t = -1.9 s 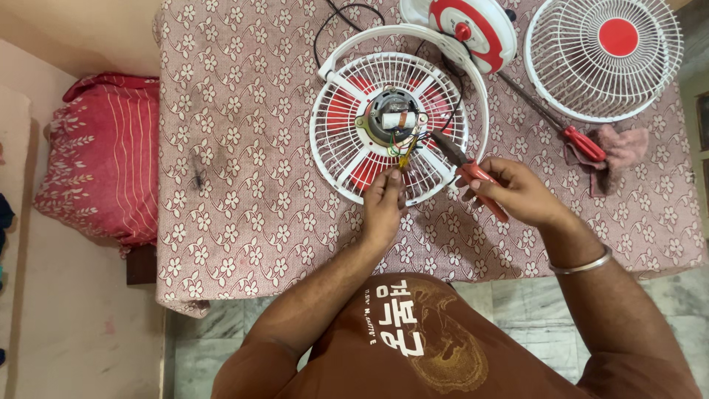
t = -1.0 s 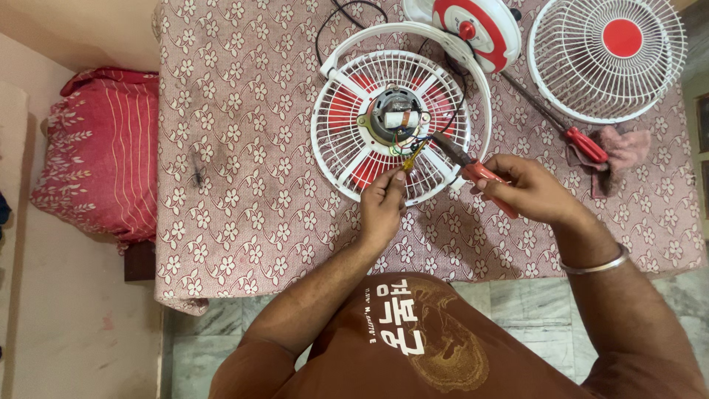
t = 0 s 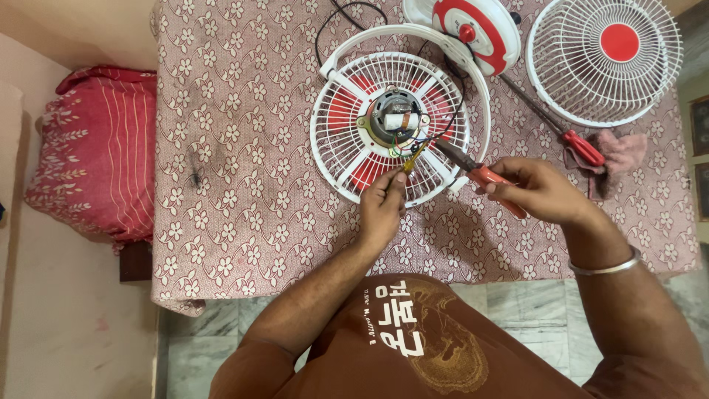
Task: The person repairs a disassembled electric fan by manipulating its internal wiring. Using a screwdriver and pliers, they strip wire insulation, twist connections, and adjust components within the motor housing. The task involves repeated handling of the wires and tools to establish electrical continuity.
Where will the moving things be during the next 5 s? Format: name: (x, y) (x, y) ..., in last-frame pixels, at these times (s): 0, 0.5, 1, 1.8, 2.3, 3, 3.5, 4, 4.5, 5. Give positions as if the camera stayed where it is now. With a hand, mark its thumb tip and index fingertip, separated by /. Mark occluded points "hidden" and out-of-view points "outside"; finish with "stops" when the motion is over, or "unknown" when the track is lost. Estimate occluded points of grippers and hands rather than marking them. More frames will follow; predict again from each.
yellow tester screwdriver: (410, 164) (412, 164) (413, 162) (418, 179) (404, 186) (403, 178) stops
red-handled pliers: (480, 174) (489, 160) (480, 164) (489, 162) (477, 159) (491, 183) (492, 196) (496, 195) (492, 180) (492, 169)
left hand: (402, 179)/(409, 172) (405, 180)/(412, 174) (406, 177)/(415, 175) (416, 190)/(419, 182) (407, 197)/(403, 188) (406, 187)/(405, 183) stops
right hand: (492, 192)/(485, 189) (496, 173)/(489, 174) (488, 177)/(482, 179) (502, 177)/(494, 171) (495, 176)/(487, 170) (511, 193)/(495, 181) (514, 201)/(507, 198) (513, 199)/(506, 195) (513, 186)/(497, 182) (513, 174)/(498, 170)

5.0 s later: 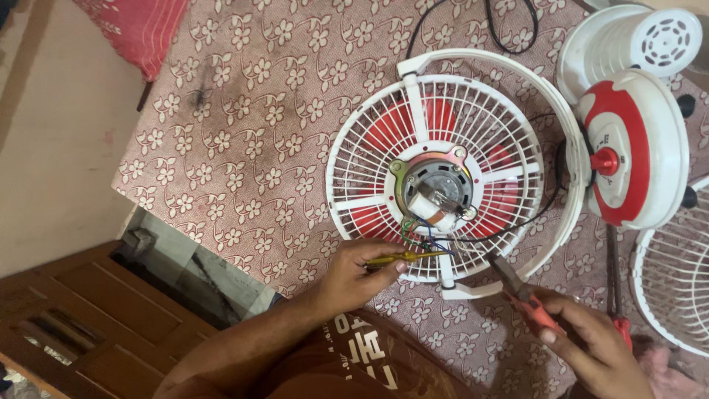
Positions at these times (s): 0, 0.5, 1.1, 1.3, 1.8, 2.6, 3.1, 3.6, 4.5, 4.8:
red-handled pliers: (527, 303) (524, 297) (520, 303) (512, 303) (505, 302) (504, 303) (503, 301) (503, 305) (509, 311) (493, 314)
left hand: (402, 266)/(409, 256) (402, 266)/(409, 257) (401, 266)/(410, 258) (401, 266)/(409, 258) (400, 266)/(409, 257) (405, 269)/(404, 257) (406, 264)/(407, 252) (394, 253)/(406, 248) (395, 259)/(406, 243) (395, 261)/(402, 245)
right hand: (542, 333)/(534, 307) (537, 327)/(533, 309) (533, 332)/(529, 311) (526, 333)/(519, 310) (521, 333)/(514, 313) (523, 335)/(517, 306) (523, 333)/(517, 306) (521, 337)/(512, 308) (525, 342)/(517, 316) (509, 344)/(501, 321)

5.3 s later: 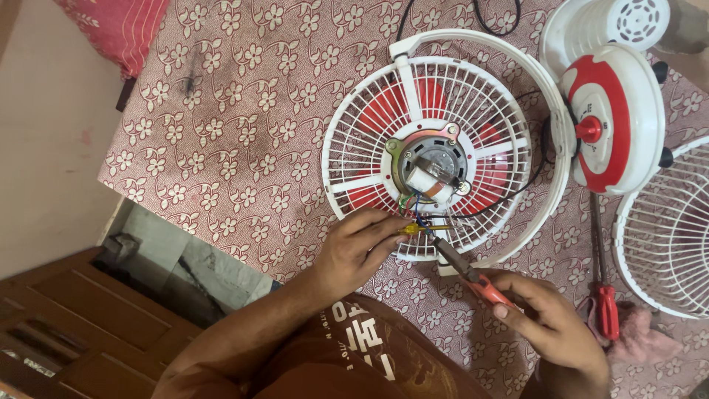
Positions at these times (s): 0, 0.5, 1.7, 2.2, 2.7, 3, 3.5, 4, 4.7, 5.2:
yellow tester screwdriver: (411, 228) (409, 227) (408, 229) (444, 235) (436, 213) (430, 208) (420, 205) (416, 206) (388, 232) (396, 230)
red-handled pliers: (480, 285) (476, 280) (493, 284) (495, 285) (500, 284) (506, 284) (491, 284) (488, 284) (484, 281) (481, 282)
left hand: (401, 240)/(407, 223) (396, 239)/(404, 220) (401, 236)/(405, 216) (436, 251)/(436, 223) (432, 220)/(439, 197) (421, 216)/(428, 196) (415, 224)/(424, 190) (414, 221)/(421, 193) (383, 239)/(392, 220) (388, 239)/(401, 218)
right hand: (494, 310)/(487, 296) (489, 305)/(483, 291) (503, 307)/(493, 295) (500, 307)/(490, 290) (506, 305)/(495, 290) (513, 309)/(503, 291) (498, 309)/(488, 294) (495, 308)/(486, 294) (493, 303)/(484, 294) (487, 306)/(481, 292)

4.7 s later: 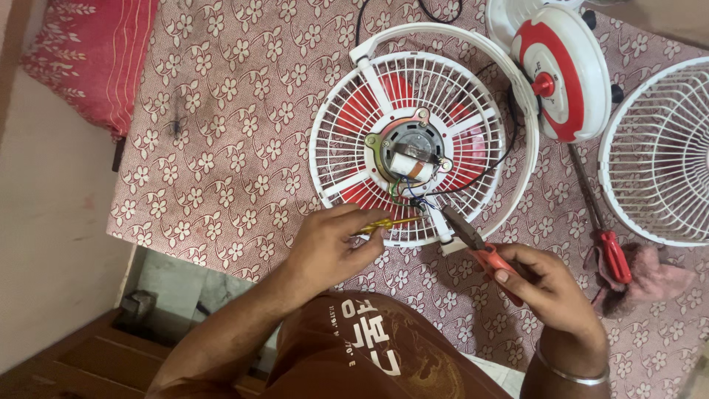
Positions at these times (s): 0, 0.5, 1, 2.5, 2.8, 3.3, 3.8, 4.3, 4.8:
yellow tester screwdriver: (385, 224) (391, 221) (389, 222) (278, 198) (269, 191) (276, 211) stops
red-handled pliers: (485, 255) (482, 256) (478, 257) (525, 253) (525, 272) (521, 302) stops
black fan wire: (464, 186) (464, 186) (464, 186) (464, 186) (464, 186) (450, 187) (454, 182) stops
left hand: (382, 233)/(387, 214) (388, 233)/(395, 211) (386, 230)/(397, 213) (290, 201)/(289, 176) (280, 195)/(268, 170) (409, 215)/(423, 203) (421, 212)/(431, 202) (421, 203)/(430, 200) (424, 215)/(428, 204)
right hand: (499, 274)/(489, 268) (494, 277)/(486, 267) (487, 280)/(480, 264) (512, 257)/(528, 248) (509, 256)/(539, 247) (455, 207)/(455, 195) (441, 210)/(438, 199) (444, 189)/(438, 201) (440, 212)/(448, 213)

